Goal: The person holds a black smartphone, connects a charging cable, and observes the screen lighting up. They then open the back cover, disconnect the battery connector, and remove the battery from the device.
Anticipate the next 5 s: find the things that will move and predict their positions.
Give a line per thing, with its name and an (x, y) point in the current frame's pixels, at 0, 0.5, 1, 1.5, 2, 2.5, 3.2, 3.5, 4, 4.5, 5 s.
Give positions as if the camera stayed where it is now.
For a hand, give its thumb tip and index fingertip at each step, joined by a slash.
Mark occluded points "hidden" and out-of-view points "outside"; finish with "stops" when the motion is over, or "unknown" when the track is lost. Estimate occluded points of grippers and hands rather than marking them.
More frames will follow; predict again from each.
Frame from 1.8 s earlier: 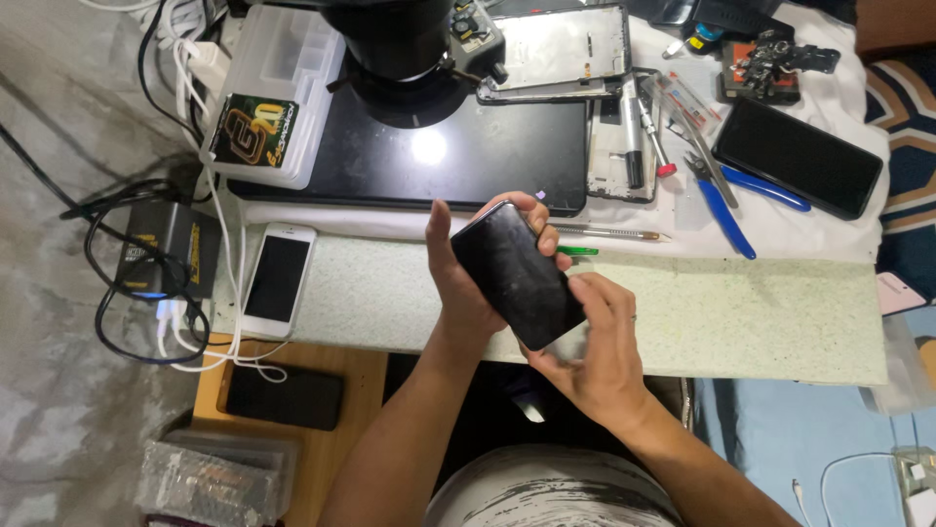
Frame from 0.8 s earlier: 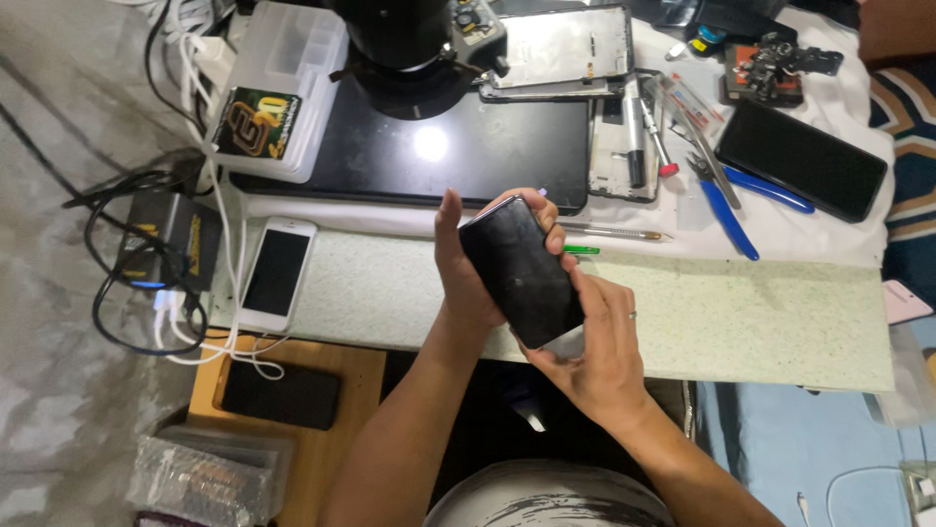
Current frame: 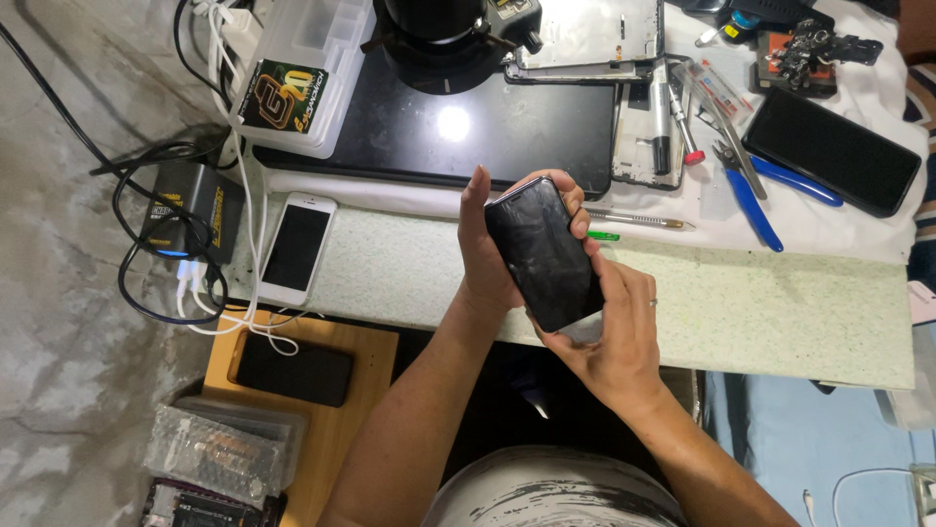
black smartphone: (544, 255) (543, 254) (544, 254) (542, 254) (544, 255) (544, 255) (541, 256) (540, 256) (543, 255) (539, 260) (307, 349)
left hand: (471, 170)/(563, 187) (471, 172)/(561, 189) (471, 172)/(562, 188) (471, 172)/(562, 188) (471, 173)/(562, 189) (471, 173)/(562, 190) (471, 175)/(559, 193) (471, 176)/(557, 192) (476, 171)/(563, 190) (468, 179)/(550, 197) (175, 340)/(256, 300)
right hand: (540, 318)/(596, 246) (536, 318)/(597, 247) (534, 317)/(596, 249) (536, 320)/(597, 249) (536, 320)/(596, 249) (536, 320)/(595, 250) (534, 320)/(592, 249) (532, 319)/(593, 250) (536, 318)/(593, 254) (531, 325)/(587, 252) (475, 427)/(475, 372)

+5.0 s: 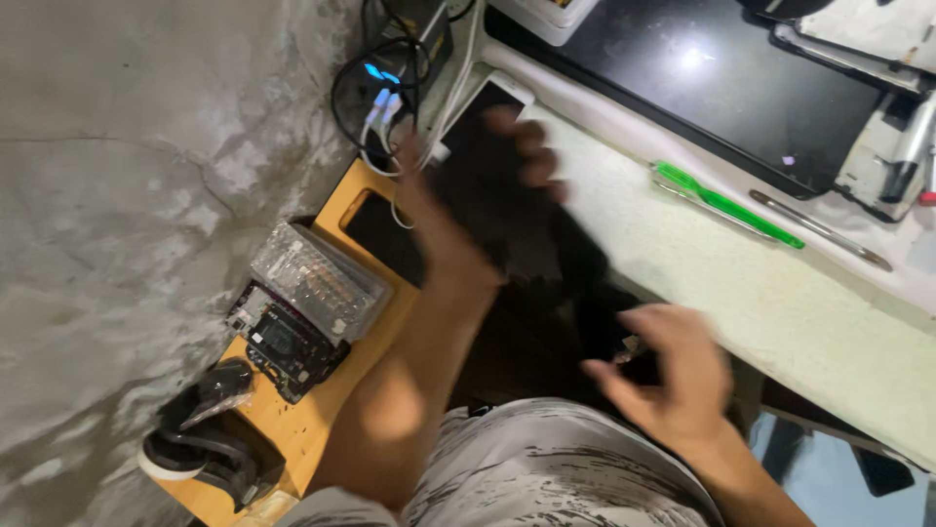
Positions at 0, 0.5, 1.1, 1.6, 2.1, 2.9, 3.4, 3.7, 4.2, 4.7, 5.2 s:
black smartphone: (512, 205) (336, 279) (377, 285) (421, 289) (448, 295) (424, 311) (394, 315) (523, 336) (758, 375) (789, 297) (793, 311)
white charging cable: (424, 178) (424, 178) (445, 194) (438, 228) (439, 228) (468, 206) (541, 227) (588, 270) (875, 408) outside outside
left hand: (398, 132)/(503, 130) (212, 240)/(290, 218) (285, 242)/(355, 230) (349, 239)/(416, 244) (383, 239)/(448, 248) (365, 252)/(422, 261) (324, 267)/(391, 268) (470, 254)/(543, 297) (771, 286)/(807, 359) (786, 180)/(834, 239) (789, 200)/(839, 255)
right hand: (591, 361)/(631, 312) (451, 219)/(459, 206) (476, 230)/(473, 221) (490, 256)/(481, 244) (492, 285)/(489, 276) (521, 187)/(524, 174) (583, 299)/(581, 266) (636, 365)/(634, 350) (841, 412)/(853, 406) outside outside

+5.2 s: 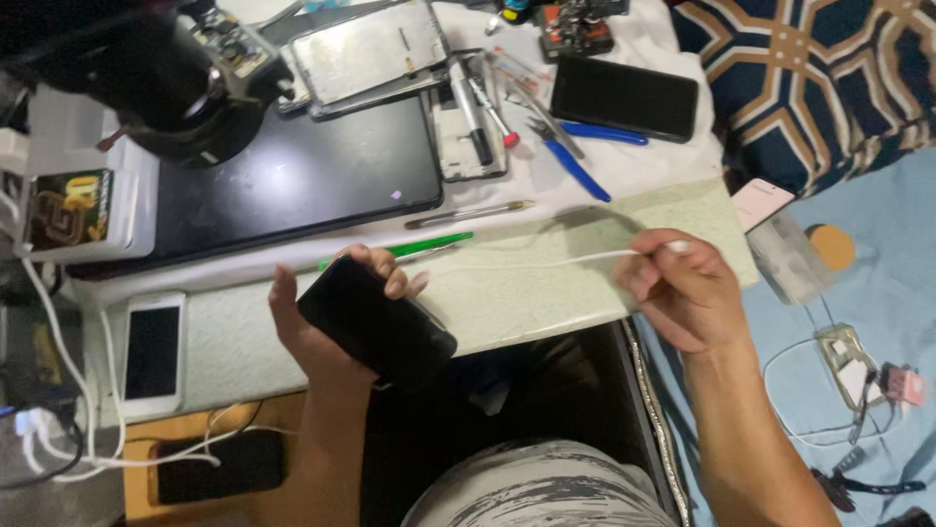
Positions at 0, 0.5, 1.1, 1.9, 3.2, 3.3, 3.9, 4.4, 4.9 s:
black smartphone: (376, 324) (380, 276) (390, 273) (402, 274) (406, 263) (397, 264) (392, 267) stops
white charging cable: (519, 266) (433, 393) (428, 386) stops
left hand: (270, 276)/(361, 262) (260, 229)/(335, 204) (275, 221)/(348, 199) (300, 208)/(369, 198) (310, 257)/(432, 227) (318, 250)/(426, 229) (317, 249)/(411, 238) (316, 248)/(405, 239) (321, 250)/(396, 228)
right hand: (675, 256)/(647, 250) (514, 352)/(486, 357) (485, 335)/(475, 370) (489, 335)/(481, 370) (423, 336)/(453, 252) (414, 337)/(444, 252) (413, 353)/(433, 256) stops

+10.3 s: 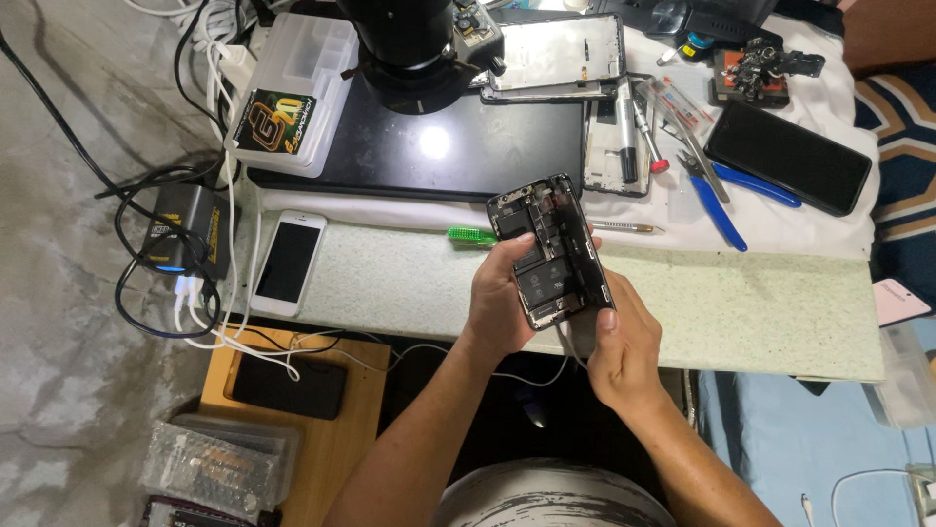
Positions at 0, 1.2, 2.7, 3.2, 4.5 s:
left hand: (528, 236)/(578, 221) (553, 256)/(553, 235) (552, 249)/(558, 239) (551, 253)/(553, 241) (555, 249)/(559, 229)
right hand: (610, 305)/(584, 263) (590, 301)/(591, 262) (586, 300)/(589, 264) (586, 300)/(590, 263) (547, 325)/(601, 234)

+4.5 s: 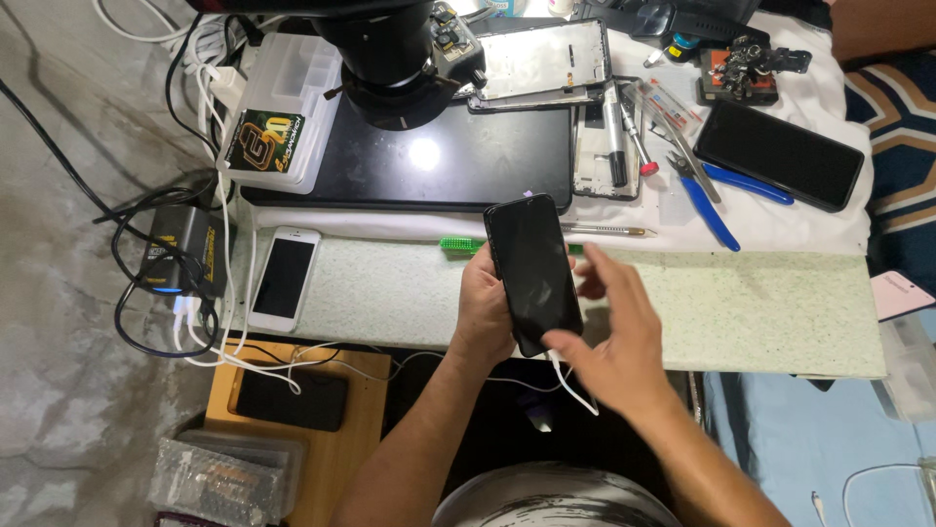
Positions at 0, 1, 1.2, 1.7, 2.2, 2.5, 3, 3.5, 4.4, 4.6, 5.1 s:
right hand: (537, 334)/(587, 242) (547, 343)/(573, 242) (551, 345)/(577, 244) (553, 341)/(579, 246) (552, 342)/(579, 248) (552, 343)/(579, 247) (552, 345)/(579, 247) (552, 345)/(580, 248) (536, 383)/(576, 233) stops

